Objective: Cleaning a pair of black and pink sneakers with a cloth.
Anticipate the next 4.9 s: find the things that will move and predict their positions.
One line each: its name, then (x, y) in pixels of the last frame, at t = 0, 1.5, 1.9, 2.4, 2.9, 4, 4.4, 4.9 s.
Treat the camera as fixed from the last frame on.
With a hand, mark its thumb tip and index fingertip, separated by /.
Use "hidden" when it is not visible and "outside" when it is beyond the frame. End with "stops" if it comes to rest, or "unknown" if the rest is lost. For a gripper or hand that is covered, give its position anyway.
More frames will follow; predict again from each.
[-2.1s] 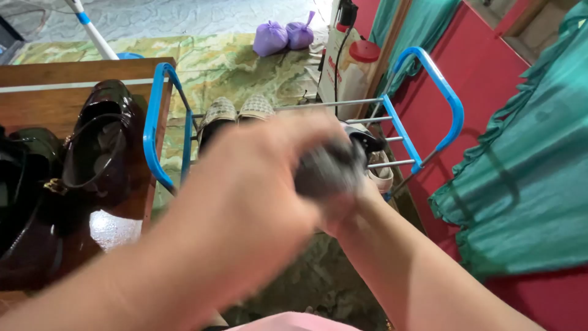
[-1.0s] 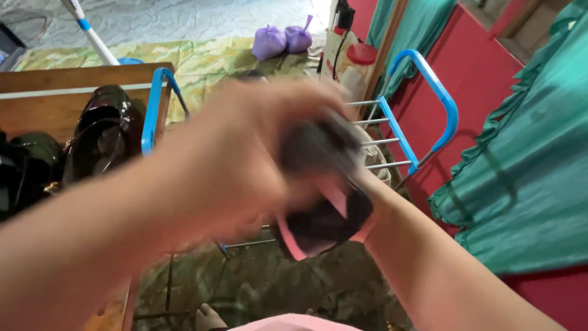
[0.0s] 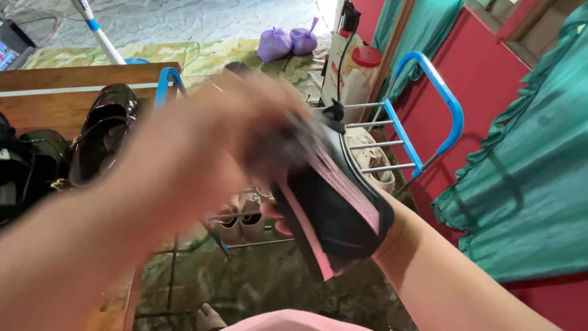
black and pink sneaker: (317, 188) (295, 178) (288, 180) (299, 193) (287, 184) (285, 178) (275, 167) (282, 178)
gray cloth: (283, 147) (259, 127) (224, 103) (277, 154) (263, 143) (200, 99) (185, 103) (239, 129)
left hand: (284, 166)/(305, 121) (269, 148)/(286, 114) (234, 119)/(224, 97) (270, 164)/(277, 123) (278, 167)/(281, 128) (219, 115)/(218, 81) (207, 122)/(193, 86) (250, 151)/(247, 117)
right hand: (312, 153)/(273, 161) (315, 151)/(295, 161) (312, 155)/(294, 172) (317, 157)/(301, 162) (312, 165)/(296, 165) (321, 177)/(298, 190) (303, 158)/(287, 140) (302, 169)/(290, 153)

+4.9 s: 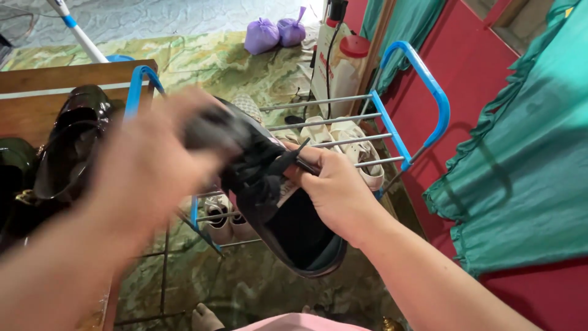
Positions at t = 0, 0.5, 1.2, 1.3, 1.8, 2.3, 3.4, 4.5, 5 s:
black and pink sneaker: (265, 179) (272, 201) (244, 186) (269, 198) (276, 207) (269, 194) (241, 184) (274, 184) (250, 171)
gray cloth: (216, 131) (254, 178) (164, 137) (247, 154) (274, 157) (252, 146) (163, 146) (254, 155) (183, 113)
left hand: (228, 154)/(224, 119) (263, 198)/(266, 155) (182, 146)/(158, 117) (240, 167)/(223, 138) (264, 168)/(260, 139) (243, 154)/(245, 120) (176, 153)/(151, 128) (250, 160)/(237, 130) (209, 128)/(181, 93)
right hand: (284, 170)/(273, 154) (279, 187)/(274, 143) (251, 189)/(304, 75) (253, 204)/(321, 67) (268, 188)/(302, 77) (267, 184)/(307, 69) (248, 193)/(320, 73) (263, 188)/(325, 63) (247, 172)/(280, 71)

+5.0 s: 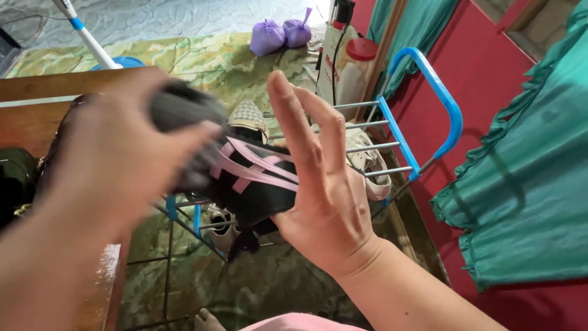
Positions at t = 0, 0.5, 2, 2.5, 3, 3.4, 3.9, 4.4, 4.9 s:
black and pink sneaker: (253, 181) (253, 178) (249, 181) (230, 190) (214, 198) (219, 192) (214, 191) (223, 188) (230, 197)
gray cloth: (187, 120) (163, 122) (194, 143) (219, 140) (196, 149) (181, 144) (115, 126) (178, 140) (196, 164)
left hand: (212, 135)/(184, 99) (178, 139)/(153, 104) (212, 165)/(195, 127) (223, 167)/(220, 129) (183, 174)/(192, 124) (178, 174)/(186, 131) (130, 142)/(108, 104) (182, 161)/(185, 125) (196, 186)/(198, 142)
right hand: (250, 181)/(282, 81) (262, 200)/(328, 70) (287, 189)/(274, 146) (258, 205)/(238, 160) (251, 196)/(238, 158) (262, 194)/(248, 162) (264, 194)/(252, 161) (264, 189)/(253, 160) (249, 182)/(250, 162)

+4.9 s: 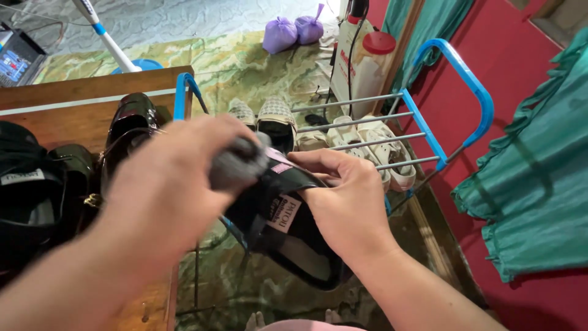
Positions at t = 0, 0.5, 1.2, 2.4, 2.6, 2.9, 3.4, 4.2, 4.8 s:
black and pink sneaker: (271, 195) (260, 184) (278, 181) (291, 198) (285, 186) (306, 186) (320, 159) (315, 147) (288, 175)
gray cloth: (239, 164) (175, 130) (234, 167) (244, 166) (179, 98) (244, 163) (245, 137) (299, 209) (210, 122)
left hand: (239, 184)/(241, 141) (192, 148)/(179, 112) (246, 193)/(244, 144) (262, 195)/(258, 152) (201, 114)/(189, 83) (271, 199)/(272, 157) (282, 154)/(275, 123) (278, 187)/(289, 134) (227, 154)/(225, 112)
right hand: (289, 180)/(288, 160) (294, 179)/(289, 156) (316, 172)/(302, 150) (330, 190)/(316, 192) (325, 192)/(307, 200) (331, 193)/(318, 201) (315, 147)/(285, 122) (302, 143)/(259, 117) (274, 158)/(253, 154)

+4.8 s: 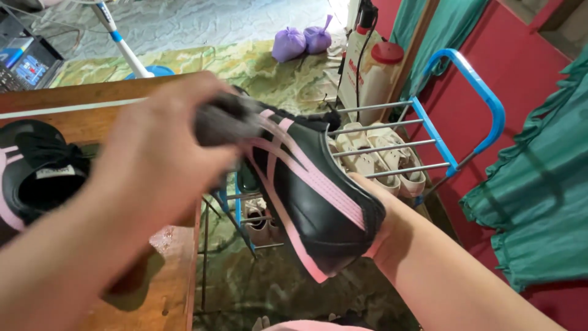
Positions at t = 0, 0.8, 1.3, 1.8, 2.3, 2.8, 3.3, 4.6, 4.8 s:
black and pink sneaker: (299, 175) (279, 176) (276, 156) (273, 150) (275, 167) (279, 169) (291, 192) (243, 165) (241, 165)
gray cloth: (226, 122) (199, 121) (213, 131) (250, 184) (222, 140) (205, 124) (237, 150) (203, 131) (203, 133)
left hand: (241, 153)/(240, 113) (217, 134)/(194, 94) (240, 144)/(228, 123) (275, 202)/(261, 172) (243, 157)/(237, 131) (231, 139)/(217, 107) (255, 182)/(255, 141) (222, 146)/(197, 109) (214, 156)/(210, 113)
right hand: (286, 157)/(265, 154) (315, 172)/(299, 176) (306, 154)/(292, 144) (310, 166)/(290, 125) (310, 164)/(294, 127) (317, 162)/(301, 171) (308, 173)/(291, 180) (276, 125)/(247, 129) (282, 133)/(278, 140)

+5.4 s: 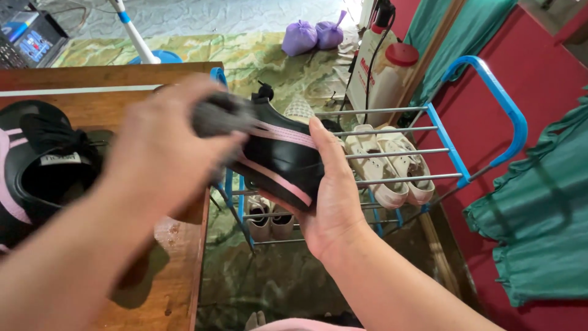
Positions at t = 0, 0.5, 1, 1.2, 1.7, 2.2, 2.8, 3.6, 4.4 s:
black and pink sneaker: (262, 152) (290, 177) (294, 177) (281, 152) (271, 109) (274, 141) (299, 136) (280, 141) (285, 148)
gray cloth: (223, 118) (276, 139) (280, 140) (247, 110) (287, 151) (228, 107) (262, 102) (244, 103) (254, 113)
left hand: (241, 140)/(228, 106) (272, 155)/(263, 117) (284, 159)/(287, 111) (251, 131)/(236, 97) (297, 166)/(279, 137) (258, 119)/(238, 78) (266, 111)/(243, 91) (268, 112)/(244, 95) (268, 131)/(241, 98)
right hand: (320, 122)/(299, 129) (316, 125)/(289, 135) (315, 125)/(291, 129) (320, 112)/(279, 122) (334, 112)/(301, 128) (339, 104)/(304, 123) (333, 92)/(307, 106) (333, 117)/(313, 125) (328, 118)/(312, 131)

